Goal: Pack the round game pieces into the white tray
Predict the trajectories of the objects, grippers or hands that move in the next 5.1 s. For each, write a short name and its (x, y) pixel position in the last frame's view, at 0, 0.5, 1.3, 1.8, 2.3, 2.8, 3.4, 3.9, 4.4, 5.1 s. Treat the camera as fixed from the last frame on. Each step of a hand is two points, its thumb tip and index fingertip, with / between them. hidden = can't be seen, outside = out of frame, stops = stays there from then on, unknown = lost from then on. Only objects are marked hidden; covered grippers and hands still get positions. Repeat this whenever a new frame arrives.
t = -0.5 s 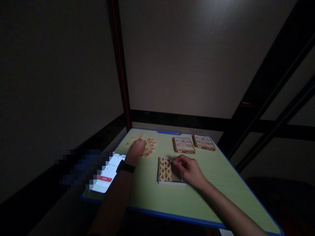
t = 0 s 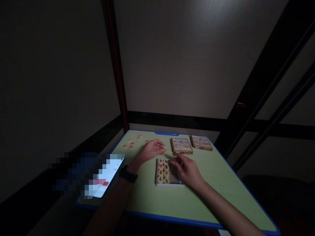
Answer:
round wooden piece with black character: (163, 149) (172, 160) (167, 179) stops
left hand: (164, 150)/(163, 147) (172, 152)/(169, 156) (162, 146)/(159, 153) (156, 147)/(155, 149) (142, 156)/(144, 153) (142, 153)/(148, 150) (153, 157)/(158, 155) (156, 159)/(159, 159) stops
right hand: (173, 162)/(171, 157) (172, 163)/(170, 159) (166, 186)/(164, 178) (170, 166)/(172, 170) (171, 162)/(172, 166) (172, 160)/(172, 164) (145, 138)/(139, 135) (141, 140)/(138, 142) (150, 143)/(150, 142) (155, 144)/(150, 145)

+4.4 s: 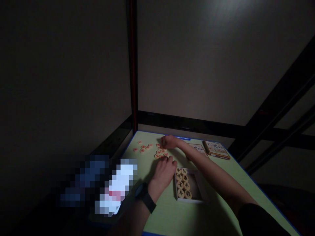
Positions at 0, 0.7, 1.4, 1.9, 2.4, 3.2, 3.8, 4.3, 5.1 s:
round wooden piece with red character: hidden hidden hidden hidden hidden (189, 154) (193, 163) (191, 171) hidden
round wooden piece with red character: hidden hidden hidden hidden hidden hidden (183, 152) (187, 159) (195, 163)
right hand: (162, 148)/(161, 145) (168, 149)/(162, 150) (164, 148)/(162, 150) (139, 148)/(135, 151) (136, 150)/(131, 152) (191, 158)/(187, 148) (193, 166)/(189, 161) (191, 175)/(191, 172) (191, 168)/(190, 158)

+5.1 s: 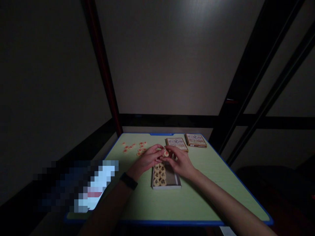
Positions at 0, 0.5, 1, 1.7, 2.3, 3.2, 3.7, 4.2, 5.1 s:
round wooden piece with red character: (166, 153) (167, 163) stops
left hand: (166, 151)/(164, 150) (160, 146)/(158, 150) (157, 153)/(158, 156) (158, 154)/(160, 157) (132, 140)/(132, 143) (143, 148)/(143, 148) (134, 146)/(137, 142) (138, 147)/(134, 143) (135, 145)/(137, 142)
right hand: (164, 158)/(163, 150) (169, 164)/(166, 164) (168, 165)/(166, 165) (167, 169)/(166, 165) (171, 167)/(165, 159) (170, 167)/(167, 163) (171, 166)/(168, 161) (174, 164)/(168, 161) (173, 162)/(167, 162)

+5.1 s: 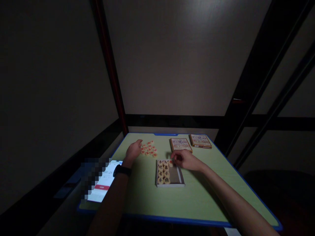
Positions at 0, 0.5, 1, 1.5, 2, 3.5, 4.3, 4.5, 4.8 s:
round wooden piece with red character: hidden hidden hidden hidden hidden (164, 146) (176, 150) (176, 154) (175, 163)
left hand: (140, 144)/(142, 141) (147, 148)/(149, 144) (143, 146)/(146, 146) (142, 147)/(146, 146) (141, 148)/(144, 147) (165, 149)/(162, 144) (169, 153)/(166, 147) (169, 155)/(167, 148) (170, 158)/(168, 152)
right hand: (176, 162)/(171, 161) (176, 162)/(171, 162) (176, 162)/(172, 162) (176, 162)/(171, 162) (175, 162)/(172, 163) (169, 155)/(168, 147) (174, 152)/(170, 148) (175, 158)/(173, 156) (176, 170)/(174, 164)

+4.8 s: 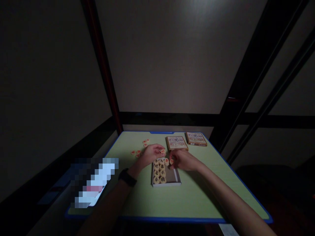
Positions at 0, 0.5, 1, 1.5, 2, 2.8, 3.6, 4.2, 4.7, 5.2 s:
round wooden piece with red character: (162, 151) (163, 154) (164, 154) (166, 155) (172, 158) (172, 162) stops
left hand: (166, 156)/(164, 150) (165, 158)/(165, 153) (165, 160)/(165, 152) (167, 161)/(167, 149) (166, 161)/(168, 153) (153, 145)/(156, 144) (139, 158)/(139, 153) (136, 156)/(141, 152) (143, 147)/(146, 147) (144, 140)/(145, 141)
right hand: (172, 169)/(170, 162) (173, 166)/(170, 161) (170, 165)/(169, 160) (170, 160)/(163, 153) (173, 163)/(171, 159) (172, 162)/(168, 157) (175, 158)/(169, 157) (174, 153)/(169, 154) (173, 155)/(169, 155) (173, 155)/(169, 157)

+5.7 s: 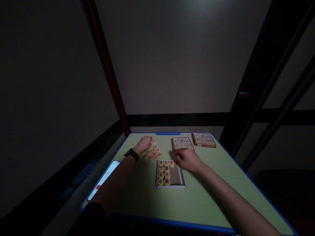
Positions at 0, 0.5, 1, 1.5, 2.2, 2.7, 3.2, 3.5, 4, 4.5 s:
round wooden piece with red character: (152, 141) (174, 166) (174, 169) stops
left hand: (150, 143)/(151, 143) (173, 168)/(176, 165) (173, 171)/(175, 170) (173, 170)/(173, 169) (167, 163)/(169, 158) (145, 158)/(145, 154) (144, 158)/(147, 152) (148, 157)/(151, 150) (148, 156)/(150, 153) (150, 154)/(150, 154)
right hand: (178, 157)/(174, 157) (179, 152)/(175, 152) (179, 153)/(175, 153) (179, 154)/(175, 154) (179, 159)/(174, 154) (178, 164)/(175, 161) (178, 164)/(175, 162) (179, 163)/(177, 160) (170, 148)/(166, 147) (157, 148)/(155, 149)

